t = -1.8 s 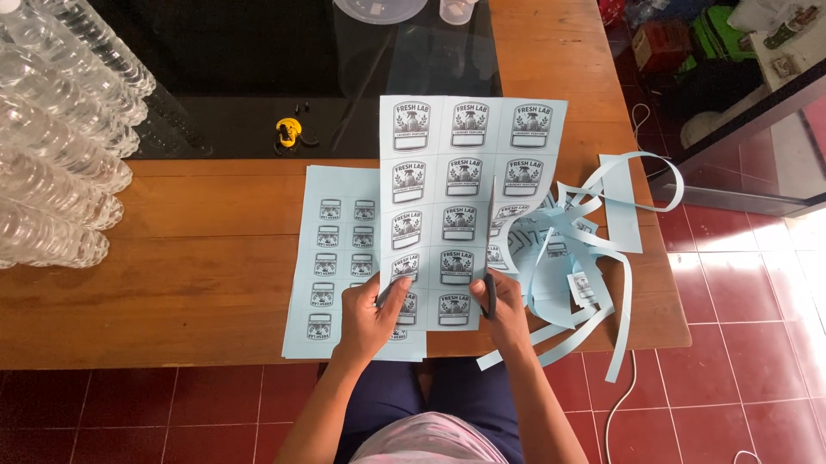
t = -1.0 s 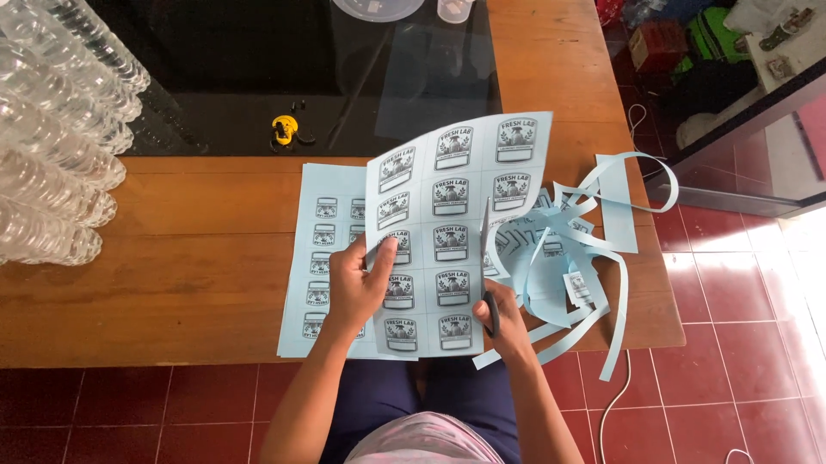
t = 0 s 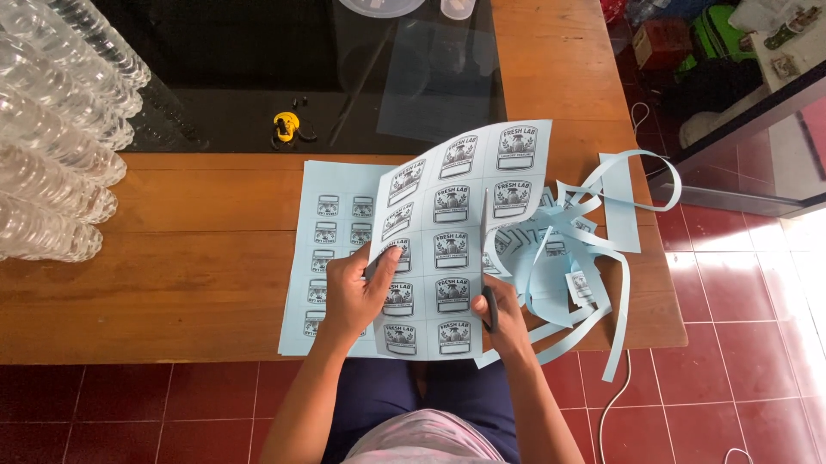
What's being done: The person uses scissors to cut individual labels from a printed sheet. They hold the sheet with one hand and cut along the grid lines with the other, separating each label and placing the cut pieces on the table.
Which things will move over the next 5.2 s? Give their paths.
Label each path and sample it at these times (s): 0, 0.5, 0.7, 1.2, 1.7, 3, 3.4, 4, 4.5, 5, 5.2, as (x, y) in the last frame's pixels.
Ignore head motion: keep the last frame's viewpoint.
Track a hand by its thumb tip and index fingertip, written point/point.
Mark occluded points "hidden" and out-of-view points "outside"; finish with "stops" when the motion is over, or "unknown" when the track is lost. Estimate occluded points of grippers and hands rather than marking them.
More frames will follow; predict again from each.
black-handled scissors: (485, 268) (487, 271) (487, 269) (485, 269) (487, 265) (491, 259) (488, 256) (491, 253) stops
light blue printed label sheet: (441, 238) (442, 245) (441, 243) (440, 246) (442, 249) (443, 256) (440, 255) (441, 261) (440, 261) (443, 268) (442, 268)
left hand: (396, 249)/(397, 256) (395, 255)/(397, 259) (396, 255)/(396, 255) (397, 256)/(397, 255) (397, 260)/(396, 268) (399, 264)/(401, 267) (399, 263)/(400, 266) (401, 265)/(400, 280) (402, 266)/(400, 283) (405, 270)/(404, 285) (405, 270)/(406, 280)
right hand: (471, 295)/(474, 308) (469, 294)/(473, 310) (459, 288)/(468, 305) (467, 294)/(477, 313) (463, 280)/(471, 303) (469, 281)/(479, 300) (470, 283)/(474, 304) (470, 276)/(471, 296) stops

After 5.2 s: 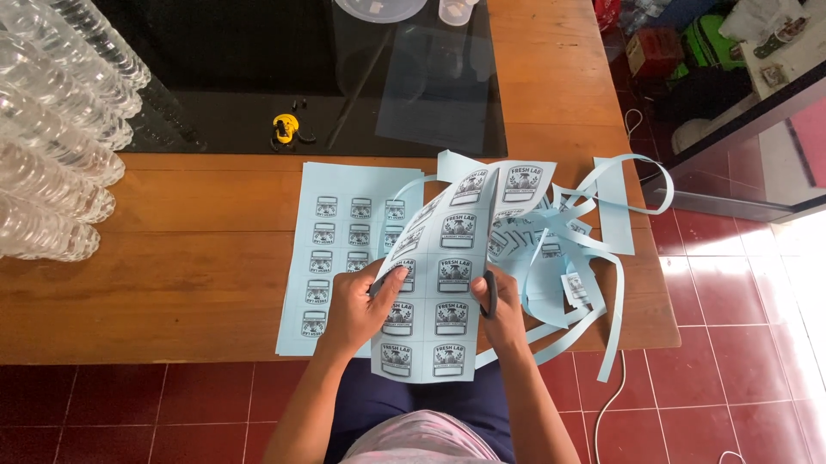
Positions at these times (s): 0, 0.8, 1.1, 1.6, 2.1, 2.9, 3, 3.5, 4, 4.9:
black-handled scissors: (490, 249) (495, 247) (493, 248) (489, 238) (493, 238) (488, 233) (487, 233) (475, 216) (450, 197) (504, 225)
light blue printed label sheet: (440, 267) (437, 275) (435, 276) (431, 276) (431, 283) (428, 282) (427, 282) (420, 273) (414, 245) (437, 221)
light blue single-column label strip: hidden hidden hidden hidden hidden hidden hidden (491, 214) (462, 217) (471, 287)
left hand: (403, 269)/(404, 279) (403, 274)/(403, 295) (403, 276)/(393, 306) (405, 274)/(391, 309) (405, 278)/(391, 311) (403, 276)/(388, 311) (405, 277)/(391, 310) (401, 265)/(385, 299) (388, 239)/(382, 265) (401, 249)/(401, 260)
right hand: (468, 271)/(472, 295) (470, 270)/(479, 292) (472, 272)/(477, 292) (469, 263)/(474, 285) (475, 261)/(482, 282) (472, 258)/(474, 280) (471, 257)/(472, 281) (455, 237)/(464, 264) (435, 215)/(443, 241) (448, 246)/(475, 260)

